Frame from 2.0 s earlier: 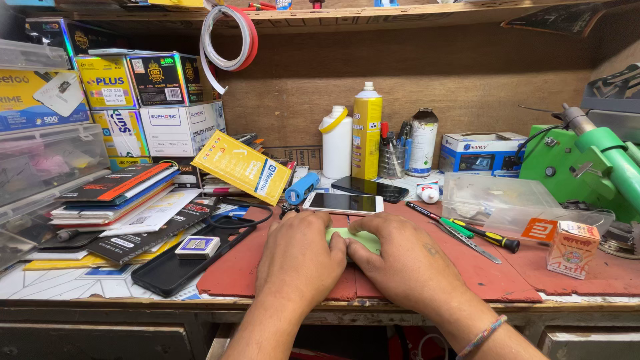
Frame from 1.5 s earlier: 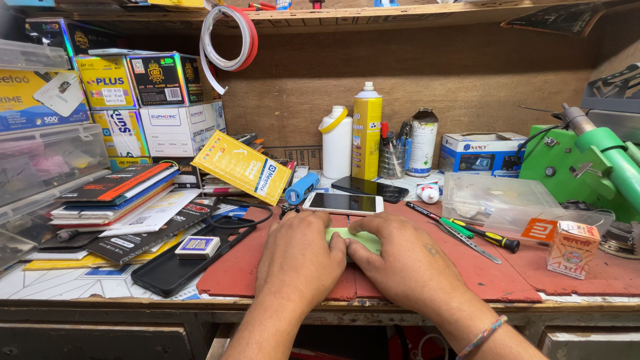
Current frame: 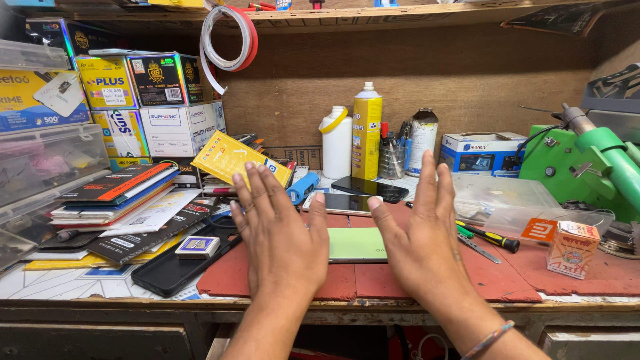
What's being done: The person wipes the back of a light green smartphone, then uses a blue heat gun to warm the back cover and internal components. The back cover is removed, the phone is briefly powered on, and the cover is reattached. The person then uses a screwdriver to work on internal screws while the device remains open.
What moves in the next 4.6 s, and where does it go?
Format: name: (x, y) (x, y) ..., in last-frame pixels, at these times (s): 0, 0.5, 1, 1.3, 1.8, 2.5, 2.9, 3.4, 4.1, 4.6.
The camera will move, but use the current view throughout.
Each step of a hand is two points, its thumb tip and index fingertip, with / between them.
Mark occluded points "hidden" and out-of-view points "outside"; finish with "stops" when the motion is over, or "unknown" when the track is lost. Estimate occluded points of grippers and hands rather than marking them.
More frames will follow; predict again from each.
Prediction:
light green phone back cover with grey inside: (350, 243) (342, 241) (340, 245) (344, 243) (350, 231) (348, 241) (346, 233) (341, 234) (341, 227) (347, 241)
smartphone body with exposed internals: (350, 261) (325, 261) (340, 263) (321, 260) (330, 250) stops
left hand: (319, 198)/(257, 169) (273, 220)/(281, 208) (286, 223)/(291, 213) (291, 232)/(295, 209) (290, 239)/(280, 221) (290, 235)/(278, 201) (287, 226)/(295, 207) (314, 228)/(316, 209) (318, 217)/(311, 195) (325, 199)/(316, 191)
right hand: (375, 205)/(435, 156) (339, 252)/(356, 230) (355, 240)/(368, 226) (336, 269)/(349, 222) (348, 247)/(370, 215) (345, 259)/(357, 227) (349, 243)/(367, 227) (350, 234)/(372, 228) (354, 227)/(374, 225) (348, 254)/(364, 223)

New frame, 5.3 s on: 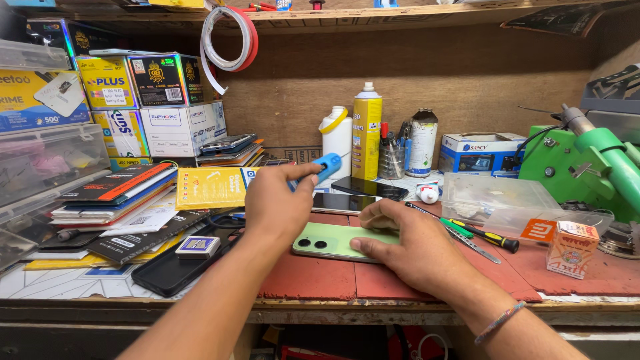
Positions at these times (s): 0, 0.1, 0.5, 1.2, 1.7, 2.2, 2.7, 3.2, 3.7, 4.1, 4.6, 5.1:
light green phone back cover with grey inside: (346, 241) (346, 239) (377, 246) (354, 241) (356, 249) (362, 245) (376, 245) (376, 245) (386, 230) (339, 205) (313, 170) (288, 165)
smartphone body with exposed internals: (346, 258) (346, 258) (346, 258) (376, 260) (360, 267) (358, 269) (339, 256) stops
blue handheld tool with metal tip: (320, 169) (328, 180) (369, 206) (417, 213) (414, 217) (415, 220) (415, 219) (415, 219) (427, 208) (430, 187) (400, 204) (377, 221)
left hand: (314, 178)/(315, 168) (318, 195)/(321, 183) (365, 250)/(375, 223) (366, 267)/(350, 221) (341, 252)/(343, 215) (358, 265)/(355, 219) (365, 269)/(365, 213) (362, 274)/(367, 218) (361, 250)/(364, 227) (325, 212)/(324, 202) (309, 198)/(306, 172) (263, 178)/(279, 180)
right hand: (350, 244)/(363, 218) (347, 248)/(365, 216) (378, 197)/(379, 208) (416, 189)/(421, 170) (412, 192)/(415, 171) (411, 189)/(416, 176) (410, 189)/(417, 176) (410, 189)/(415, 176) (433, 182)/(438, 164) (404, 192)/(422, 176) (389, 194)/(382, 198) (357, 226)/(366, 201)

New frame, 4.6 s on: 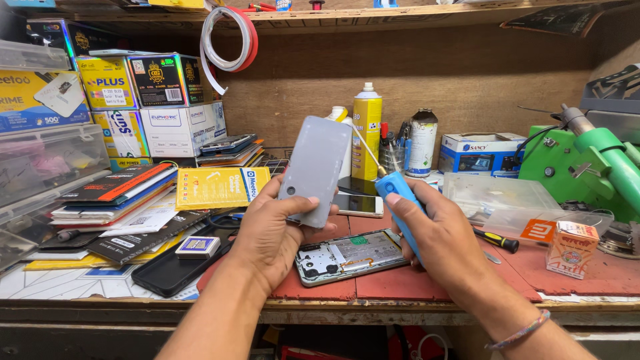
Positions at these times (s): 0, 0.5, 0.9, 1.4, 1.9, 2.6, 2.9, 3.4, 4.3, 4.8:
light green phone back cover with grey inside: (315, 171) (289, 166) (279, 159) (271, 158) (275, 163) (276, 163) (287, 170) (281, 167) (274, 168) (268, 171)
blue handheld tool with metal tip: (402, 205) (379, 222) (372, 232) (371, 239) (375, 241) (378, 236) (383, 230) (377, 236) (380, 234) (387, 225)
left hand: (311, 199)/(308, 173) (265, 180)/(281, 181) (269, 181)/(280, 172) (267, 185)/(275, 179) (268, 187)/(276, 182) (267, 189)/(276, 184) (262, 188)/(270, 182) (256, 186)/(262, 178) (250, 188)/(259, 182) (242, 189)/(254, 183)
right hand: (391, 196)/(384, 199) (359, 227)/(368, 202) (355, 243)/(360, 205) (352, 252)/(356, 216) (359, 256)/(360, 223) (362, 249)/(367, 213) (362, 242)/(374, 204) (357, 250)/(366, 209) (359, 245)/(369, 204) (364, 232)/(379, 198)

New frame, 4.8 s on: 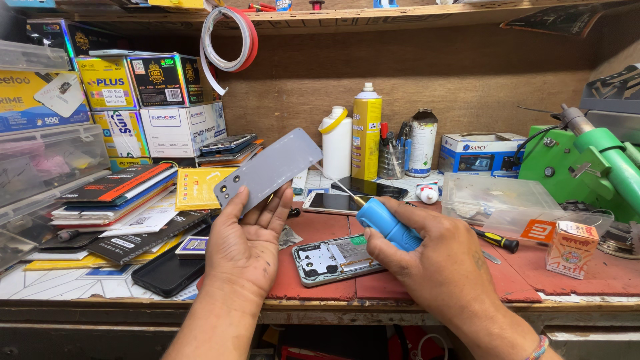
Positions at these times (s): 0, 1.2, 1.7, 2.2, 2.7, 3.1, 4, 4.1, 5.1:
light green phone back cover with grey inside: (268, 171) (263, 171) (295, 176) (260, 190) (228, 196) (228, 196) (226, 193) (226, 192) (238, 191)
blue handheld tool with metal tip: (388, 225) (393, 221) (391, 214) (375, 226) (373, 237) (372, 239) (372, 240) (372, 239) (380, 234)
left hand: (242, 189)/(254, 183) (234, 190)/(249, 187) (272, 185)/(272, 180) (269, 182)/(290, 182) (244, 183)/(253, 172) (245, 182)/(254, 172) (241, 182)/(258, 177) (239, 183)/(257, 177) (250, 188)/(261, 179)
right hand: (365, 232)/(379, 198) (369, 226)/(385, 193) (369, 216)/(382, 185) (356, 234)/(365, 202) (351, 246)/(369, 212) (350, 250)/(365, 213) (352, 254)/(362, 222) (354, 257)/(361, 223) (360, 246)/(374, 214)

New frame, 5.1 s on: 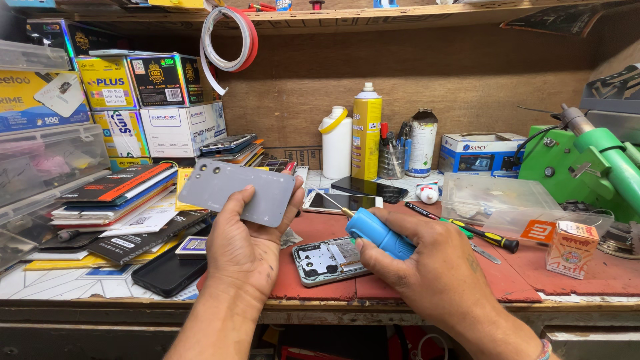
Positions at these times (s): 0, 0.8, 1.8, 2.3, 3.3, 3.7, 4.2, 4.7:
light green phone back cover with grey inside: (238, 191) (234, 191) (268, 192) (275, 189) (302, 200) (306, 202) (309, 204) (321, 204)
blue handheld tool with metal tip: (380, 234) (377, 237) (381, 234) (387, 234) (434, 226) (443, 223) (449, 211) (447, 195)
left hand: (250, 187)/(262, 179) (248, 187)/(258, 177) (272, 199)/(283, 178) (278, 200)/(289, 188) (299, 211)/(320, 200) (302, 213)/(324, 200) (303, 213)/(329, 198) (314, 218)/(333, 201)
right hand: (360, 245)/(374, 213) (353, 250)/(370, 215) (357, 246)/(368, 208) (366, 246)/(376, 208) (419, 246)/(416, 212) (425, 245)/(425, 207) (428, 226)/(425, 187) (420, 207)/(431, 176)

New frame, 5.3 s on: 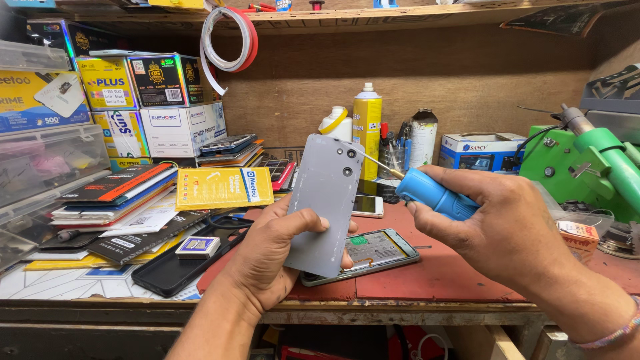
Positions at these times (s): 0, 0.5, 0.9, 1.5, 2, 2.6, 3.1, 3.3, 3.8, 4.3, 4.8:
light green phone back cover with grey inside: (324, 205) (323, 203) (318, 218) (316, 220) stops
blue handheld tool with metal tip: (437, 196) (430, 201) (411, 215) (383, 235) (374, 245) (366, 246) (365, 246) (360, 248) (371, 246) (362, 250) (358, 252)
left hand: (320, 219)/(338, 205) (324, 218)/(338, 201) (319, 239)/(332, 178) (323, 241)/(319, 152) (323, 242)/(306, 148) (326, 241)/(313, 149) (325, 243)/(311, 151) (326, 242)/(322, 156) (325, 245)/(309, 149) (327, 247)/(314, 152) (332, 243)/(350, 195)
right hand: (414, 210)/(423, 173) (408, 212)/(420, 176) (387, 226)/(402, 186) (358, 243)/(374, 209) (352, 251)/(363, 224) (343, 251)/(362, 219) (342, 249)/(359, 218) (337, 252)/(351, 223) (349, 251)/(372, 221) (339, 256)/(354, 225) (334, 259)/(347, 226)

